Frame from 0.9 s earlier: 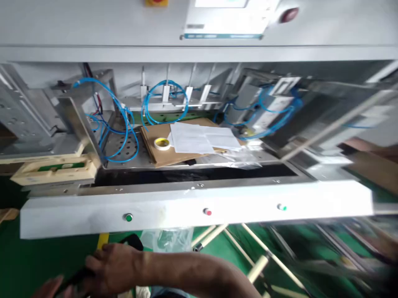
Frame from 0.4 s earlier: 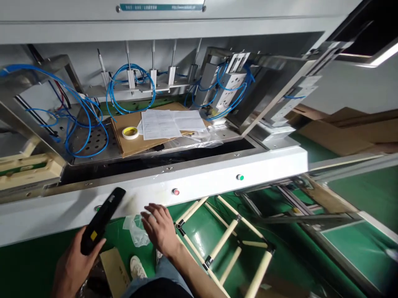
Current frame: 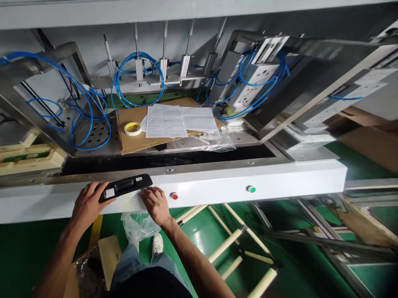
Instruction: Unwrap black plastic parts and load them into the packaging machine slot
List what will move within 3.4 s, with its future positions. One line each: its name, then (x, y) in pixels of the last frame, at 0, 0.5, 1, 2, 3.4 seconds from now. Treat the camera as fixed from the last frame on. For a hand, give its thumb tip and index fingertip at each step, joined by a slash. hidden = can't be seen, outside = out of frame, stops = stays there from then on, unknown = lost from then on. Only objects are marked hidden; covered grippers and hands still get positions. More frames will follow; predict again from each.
black plastic handle-shaped part: (126, 186) (137, 181) (137, 179) (131, 178) (139, 183)
left hand: (111, 194)/(108, 183) (124, 185)/(124, 174) (121, 181)/(119, 166) (105, 185)/(106, 184) (120, 187)/(128, 179)
right hand: (143, 198)/(137, 194) (146, 199)/(141, 198) (148, 198)/(142, 197) (159, 186)/(154, 181) (125, 192)/(127, 173)

